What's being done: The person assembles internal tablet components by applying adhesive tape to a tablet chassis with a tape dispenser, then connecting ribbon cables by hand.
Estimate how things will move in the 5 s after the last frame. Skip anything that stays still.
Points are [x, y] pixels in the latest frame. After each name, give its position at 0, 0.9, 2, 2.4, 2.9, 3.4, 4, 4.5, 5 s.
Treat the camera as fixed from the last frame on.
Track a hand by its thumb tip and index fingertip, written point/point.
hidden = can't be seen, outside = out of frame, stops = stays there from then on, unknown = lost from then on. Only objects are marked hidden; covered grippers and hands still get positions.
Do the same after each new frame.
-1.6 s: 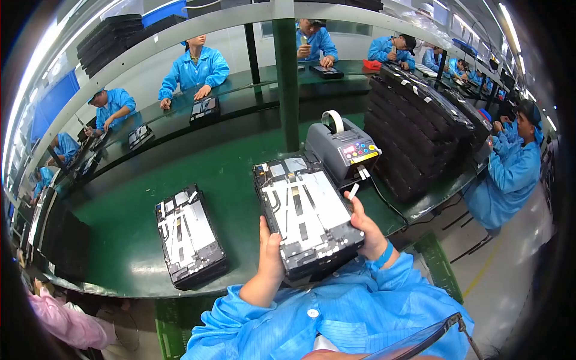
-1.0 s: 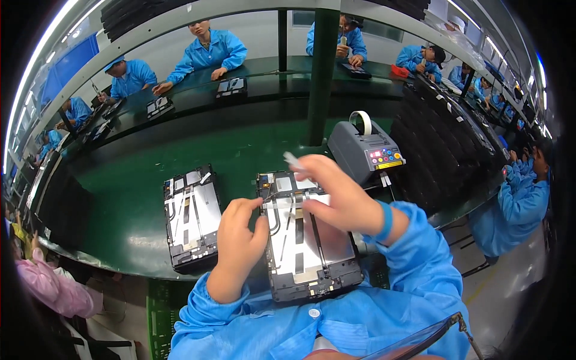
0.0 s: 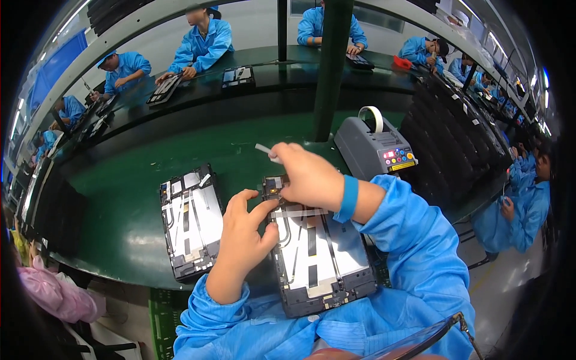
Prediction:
short white tape strip: [275, 160] [273, 200] [278, 191] hidden hidden hidden hidden hidden hidden
short white tape strip: [264, 148] [269, 151] [257, 162] [270, 191] [330, 257] [359, 177] [338, 163] [337, 184] [329, 187]
left hand: [270, 228]/[272, 204] [271, 228]/[270, 205] [269, 226]/[272, 204] [272, 226]/[272, 203] [324, 265]/[323, 256] [329, 201]/[341, 185] [328, 217]/[335, 194] [317, 201]/[323, 188] [316, 190]/[320, 185]
right hand: [286, 187]/[275, 158] [278, 191]/[273, 167] [282, 187]/[269, 167] [299, 201]/[281, 193] [332, 261]/[333, 249] [357, 200]/[358, 184] [350, 195]/[342, 169] [346, 187]/[345, 180] [330, 181]/[332, 188]

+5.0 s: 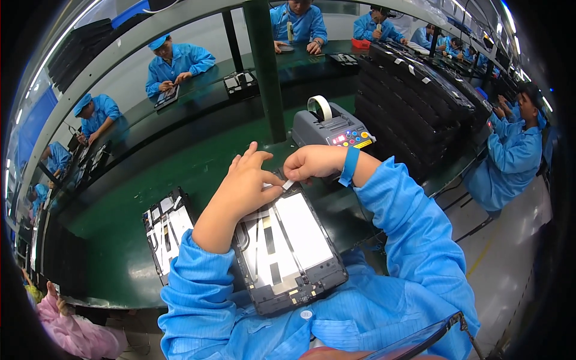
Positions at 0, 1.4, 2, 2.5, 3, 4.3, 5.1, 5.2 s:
black and silver tablet chassis: [283, 238] [271, 239] [165, 242] [169, 238] [167, 236] [158, 222] stops
short white tape strip: [288, 184] [285, 185] [172, 201] [172, 198] [173, 197] [162, 185] stops
short white tape strip: hidden hidden hidden hidden hidden [284, 278] [258, 245] hidden
short white tape strip: hidden hidden hidden hidden hidden [285, 273] [253, 228] [245, 208]
left hand: [274, 191]/[278, 185] [223, 260]/[225, 228] [147, 259]/[140, 233] [149, 254]/[142, 233] [151, 252]/[139, 233] [289, 291]/[281, 274] [262, 265]/[258, 257] [246, 249]/[238, 239]
right hand: [286, 180]/[292, 185] [315, 268]/[318, 214] [312, 278]/[287, 236] [332, 266]/[321, 247] [346, 252]/[339, 234] [297, 277]/[299, 275] [266, 252]/[255, 230] [260, 234]/[248, 212]

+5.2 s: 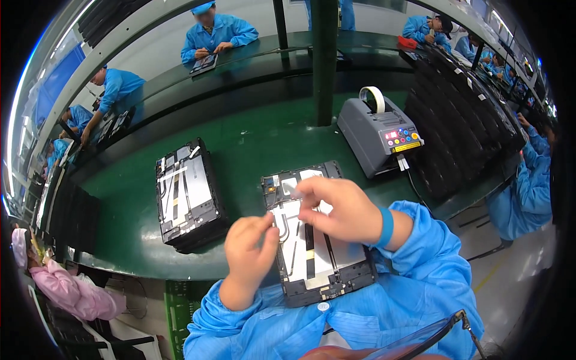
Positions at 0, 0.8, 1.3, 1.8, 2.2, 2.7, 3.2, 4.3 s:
short white tape strip: [291, 189] [257, 159] [247, 191] [267, 157] [267, 166] [265, 161] [268, 153] [312, 255]
left hand: [280, 233]/[274, 221] [274, 222]/[270, 205] [275, 223]/[272, 203] [274, 223]/[271, 204] [275, 223]/[272, 205] [274, 222]/[274, 203] [273, 221]/[274, 202] [310, 265]/[303, 258]
right hand: [301, 219]/[294, 194] [280, 189]/[265, 166] [274, 202]/[255, 189] [275, 192]/[269, 167] [276, 198]/[272, 174] [280, 185]/[272, 164] [285, 186]/[280, 158] [318, 258]/[317, 248]

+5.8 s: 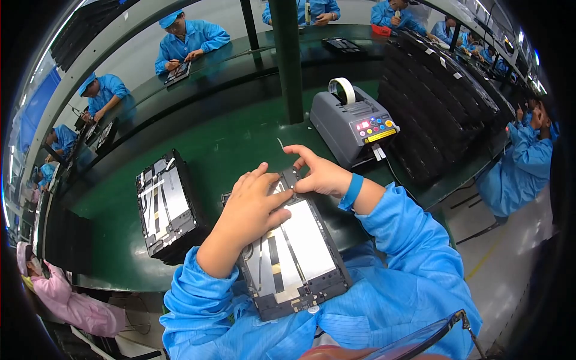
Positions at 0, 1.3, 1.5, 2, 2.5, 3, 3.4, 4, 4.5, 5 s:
black and silver tablet chassis: [284, 245] [284, 245] [280, 242] [194, 226] [159, 198] [158, 203] stops
short white tape strip: [281, 143] [294, 192] [291, 193] [200, 157] [167, 157] [162, 161] stops
short white tape strip: hidden hidden hidden hidden [377, 154] [377, 154] [363, 162] [274, 270] [236, 231] [211, 203]
short white tape strip: hidden hidden hidden hidden [382, 153] [382, 153] [368, 159] [275, 243] [227, 200] [212, 193]
left hand: [285, 216]/[289, 195] [269, 204]/[262, 176] [243, 257]/[220, 223] [163, 256]/[142, 215] [135, 213]/[131, 191] [159, 246]/[157, 236] [246, 270]/[249, 266] [275, 270]/[271, 268] [240, 232]/[234, 222] [239, 231]/[237, 222]
right hand: [295, 191]/[285, 153] [310, 187]/[322, 178] [321, 249]/[325, 208] [279, 265]/[266, 206] [308, 270]/[294, 231] [385, 163]/[384, 163] [366, 166]/[361, 175] [285, 265]/[283, 253] [251, 220]/[241, 204] [238, 204]/[225, 197]

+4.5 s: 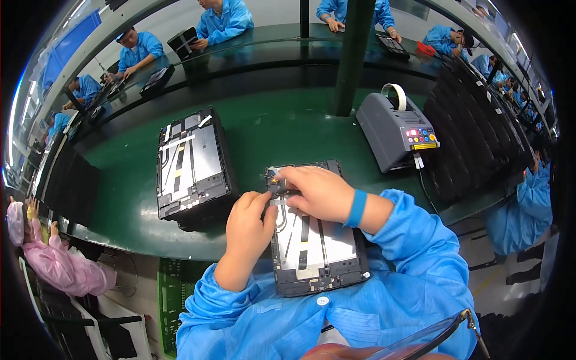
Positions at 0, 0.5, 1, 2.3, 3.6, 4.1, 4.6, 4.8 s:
short white tape strip: [278, 206] [251, 173] [265, 157] [264, 164] [271, 173] [272, 171] [275, 171] [272, 176]
short white tape strip: [275, 172] [255, 163] [271, 148] [266, 151] [271, 162] [274, 160] [277, 159] [278, 183]
right hand: [290, 199]/[283, 180] [275, 181]/[264, 170] [280, 180]/[275, 159] [275, 177]/[274, 161] [283, 182]/[279, 170] [283, 183]/[281, 169] [281, 185]/[283, 170] [282, 184]/[284, 179]

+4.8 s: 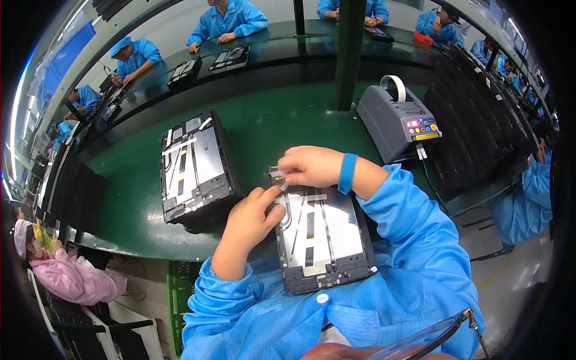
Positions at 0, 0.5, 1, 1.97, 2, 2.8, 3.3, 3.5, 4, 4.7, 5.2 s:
short white tape strip: [276, 174] [281, 186] [285, 182] hidden hidden hidden hidden hidden hidden hidden hidden
short white tape strip: [283, 181] [279, 171] [280, 166] [285, 169] [286, 170] [323, 195] [331, 232] [357, 190] [347, 148] [330, 177] hidden
left hand: [283, 210]/[280, 190] [287, 219]/[279, 190] [288, 218]/[281, 191] [287, 218]/[282, 188] [287, 218]/[282, 188] [289, 221]/[283, 194] [326, 237]/[322, 232] [332, 196]/[331, 177] [325, 201]/[333, 179] [323, 193]/[325, 176] [330, 182]/[325, 177]
right hand: [287, 181]/[288, 177] [284, 186]/[285, 175] [286, 176]/[290, 173] [303, 194]/[289, 180] [303, 196]/[289, 182] [320, 203]/[320, 208] [340, 227]/[337, 219] [362, 195]/[363, 195] [348, 168]/[349, 156] [336, 174]/[338, 172] [335, 175]/[341, 167]

